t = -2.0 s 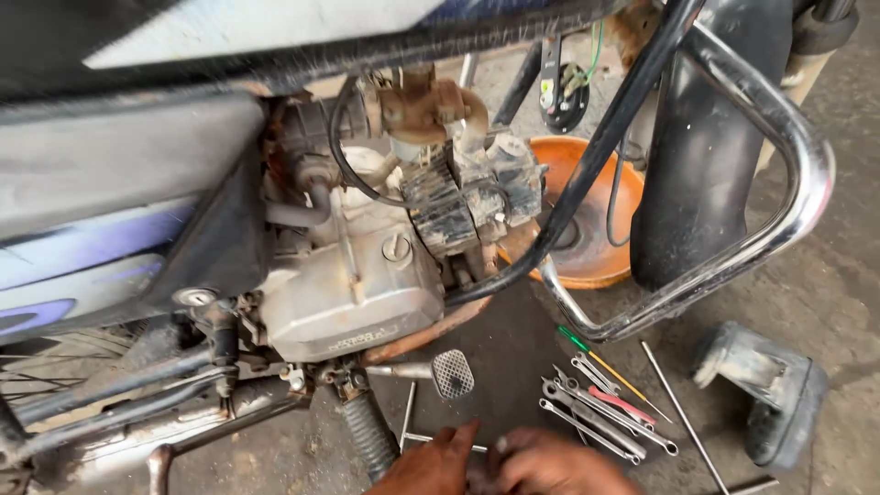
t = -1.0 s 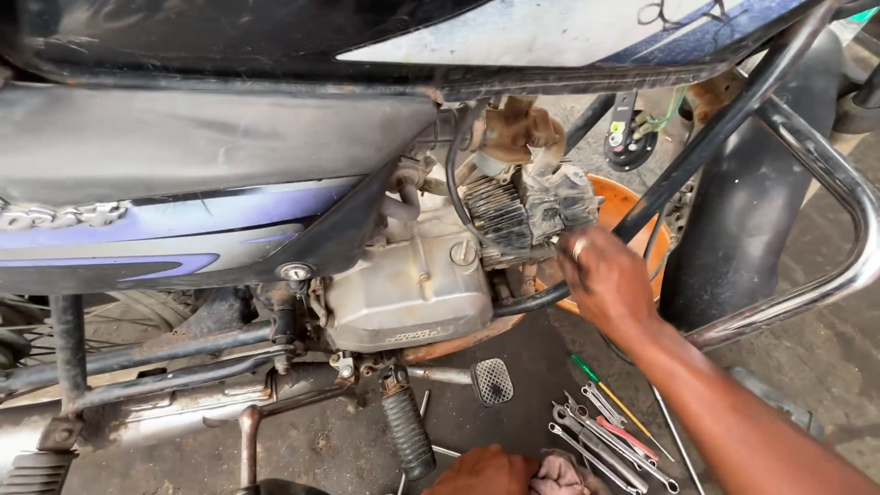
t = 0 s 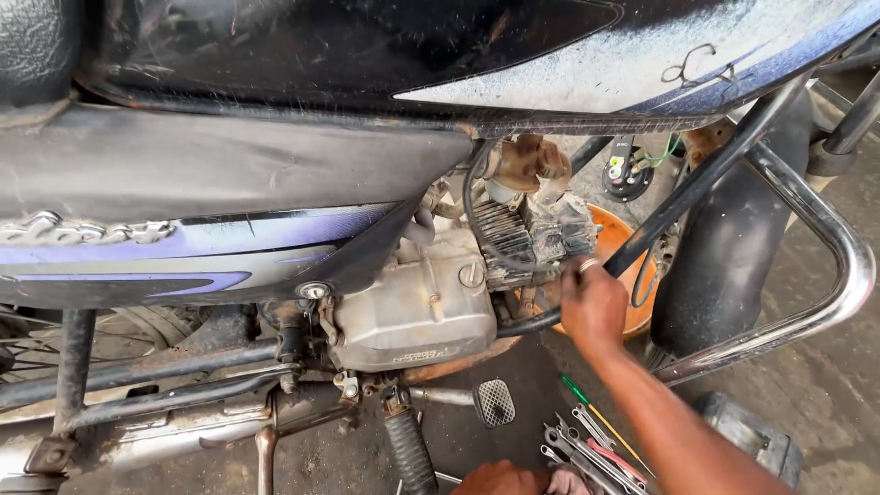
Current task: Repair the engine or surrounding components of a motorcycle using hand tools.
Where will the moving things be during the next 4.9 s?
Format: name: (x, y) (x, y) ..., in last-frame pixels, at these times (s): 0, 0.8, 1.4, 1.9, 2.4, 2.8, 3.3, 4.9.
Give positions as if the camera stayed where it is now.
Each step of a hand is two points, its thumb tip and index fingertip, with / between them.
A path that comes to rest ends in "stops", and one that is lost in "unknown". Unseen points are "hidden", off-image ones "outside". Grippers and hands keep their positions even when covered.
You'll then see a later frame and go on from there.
pink cloth rag: (567, 483) (544, 474) (539, 458) (547, 457) (554, 463) (545, 464) (538, 449) hidden
black spark plug cable with cap: (485, 243) (492, 235) (500, 221) (465, 226) (470, 225) (438, 234) (424, 225) (448, 225)
left hand: (532, 492)/(532, 489) (524, 490)/(516, 470) (521, 478)/(517, 457) (526, 481)/(522, 458) (524, 485)/(519, 466) (529, 489)/(523, 464) (525, 481)/(519, 448) unknown
right hand: (568, 273)/(570, 270) (577, 260)/(589, 267) (577, 246)/(574, 251) (548, 257)/(554, 249) (564, 260)/(573, 254) (516, 257)/(522, 242) (526, 269)/(504, 212) (608, 436)/(603, 445)

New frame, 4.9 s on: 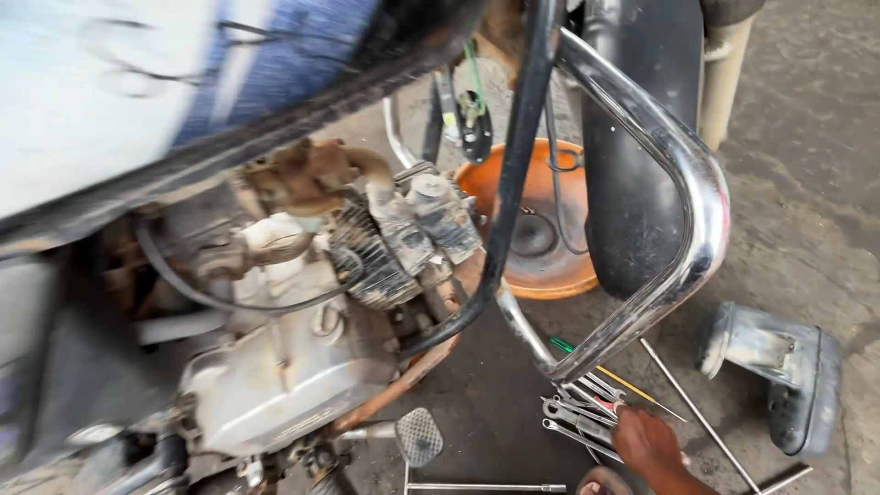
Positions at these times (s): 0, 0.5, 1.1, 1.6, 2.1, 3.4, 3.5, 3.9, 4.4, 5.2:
silver ring spanner: hidden outside outside (464, 408) (418, 386) (455, 361) (473, 347) (411, 385) (495, 420) outside
white-tipped spark plug: (439, 269) (439, 269) (439, 269) (439, 269) (442, 277) (444, 280) (445, 276) (448, 278) (448, 278) (461, 275)
right hand: (617, 419)/(615, 429) outside outside (473, 374)/(454, 398) (435, 345)/(412, 377) (462, 336)/(449, 377) (479, 329)/(472, 371) (428, 340)/(410, 362) (488, 422)/(501, 427) (457, 274)/(461, 292)

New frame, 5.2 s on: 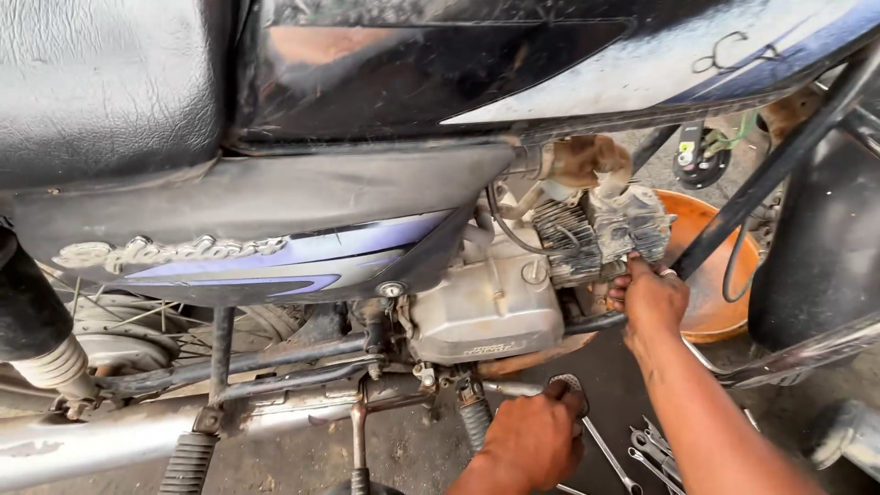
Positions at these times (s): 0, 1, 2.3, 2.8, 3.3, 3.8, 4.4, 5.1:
white-tipped spark plug: (623, 260) (630, 264) hidden (652, 248) (642, 252) (640, 244) (634, 249) (632, 247)
left hand: (575, 440)/(570, 414) (581, 443)/(571, 409) (606, 435)/(600, 399) (608, 426)/(598, 395) (605, 436)/(601, 397) (595, 439)/(585, 414) (583, 441)/(581, 411) (579, 436)/(579, 411)
right hand: (632, 254)/(629, 269) (635, 258)/(635, 263) (664, 254)/(662, 257) (655, 245)/(652, 253) (641, 247)/(642, 251) (641, 247)/(634, 250) stops

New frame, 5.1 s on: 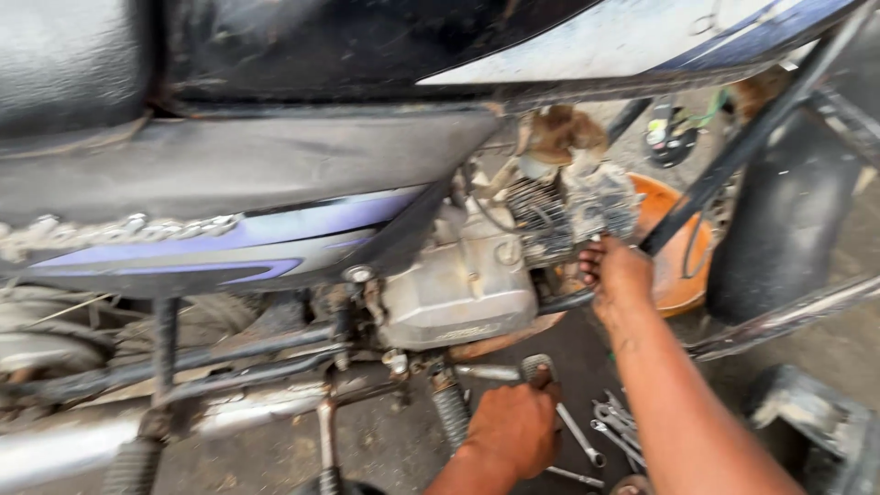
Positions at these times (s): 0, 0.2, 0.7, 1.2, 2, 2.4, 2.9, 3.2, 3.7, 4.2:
white-tipped spark plug: (595, 238) (596, 242) (589, 240) (593, 235) (593, 239) (592, 243) (591, 247) (594, 245) (592, 243) (597, 269)
left hand: (547, 431)/(546, 406) (547, 433)/(547, 407) (548, 433)/(547, 394) (557, 425)/(553, 384) (536, 430)/(548, 387) (534, 437)/(546, 395) (546, 441)/(551, 393) (545, 441)/(549, 391) stops
right hand: (604, 236)/(593, 247) (607, 239)/(599, 247) (594, 241)/(588, 244) (598, 237)/(590, 241) (605, 243)/(597, 248) (603, 240)/(592, 254) (593, 252)/(593, 248) (599, 245)/(593, 247) (603, 244)/(590, 257) (596, 284)/(597, 282)

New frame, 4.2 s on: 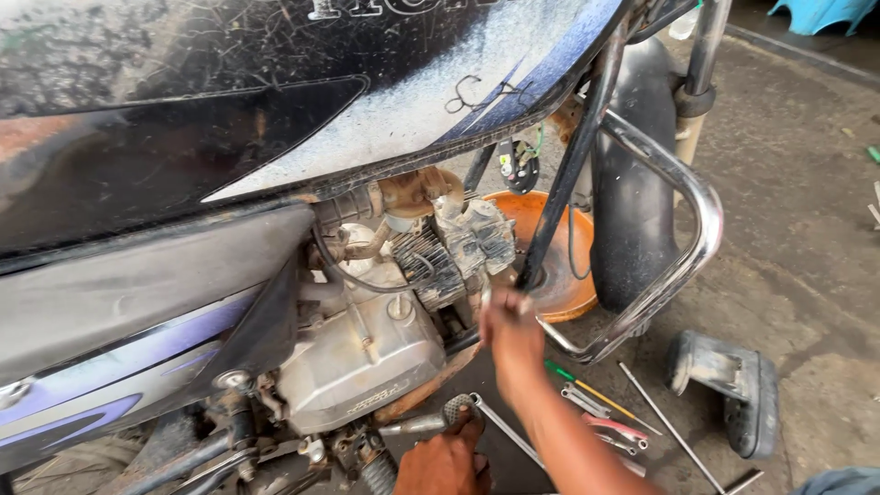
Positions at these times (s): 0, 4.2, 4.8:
long silver ring spanner: hidden (548, 375) (599, 439)
left hand: (477, 474)/(472, 414) (526, 440)/(531, 439) outside/(550, 494)
right hand: (488, 306)/(490, 303) (554, 397)/(552, 393) (641, 371)/(626, 371)

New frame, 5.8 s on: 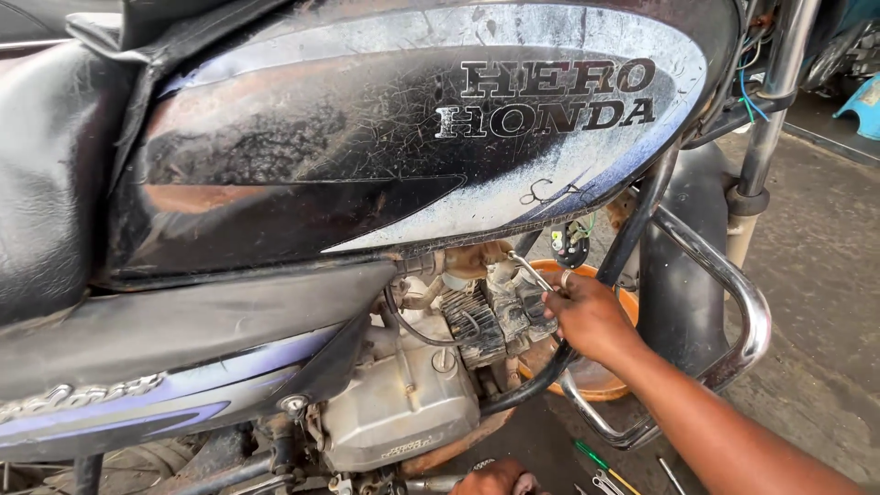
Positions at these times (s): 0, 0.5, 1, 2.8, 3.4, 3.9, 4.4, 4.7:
long silver ring spanner: (557, 297) (539, 309) (525, 317) (539, 303) (554, 299) (514, 297) (562, 286) (559, 294)
left hand: (529, 478)/(525, 479) (553, 487)/(530, 477) (534, 491)/(528, 483) (541, 489)/(533, 484) (546, 492)/(536, 474) (551, 488)/(543, 484) (545, 488)/(536, 484) (544, 485)/(535, 479)
right hand: (546, 297)/(541, 283) (531, 310)/(537, 297) (510, 299)/(527, 277) (525, 280)/(533, 262) (522, 280)/(525, 268) (513, 282)/(522, 260) (531, 278)/(542, 277) (530, 283)/(547, 286)

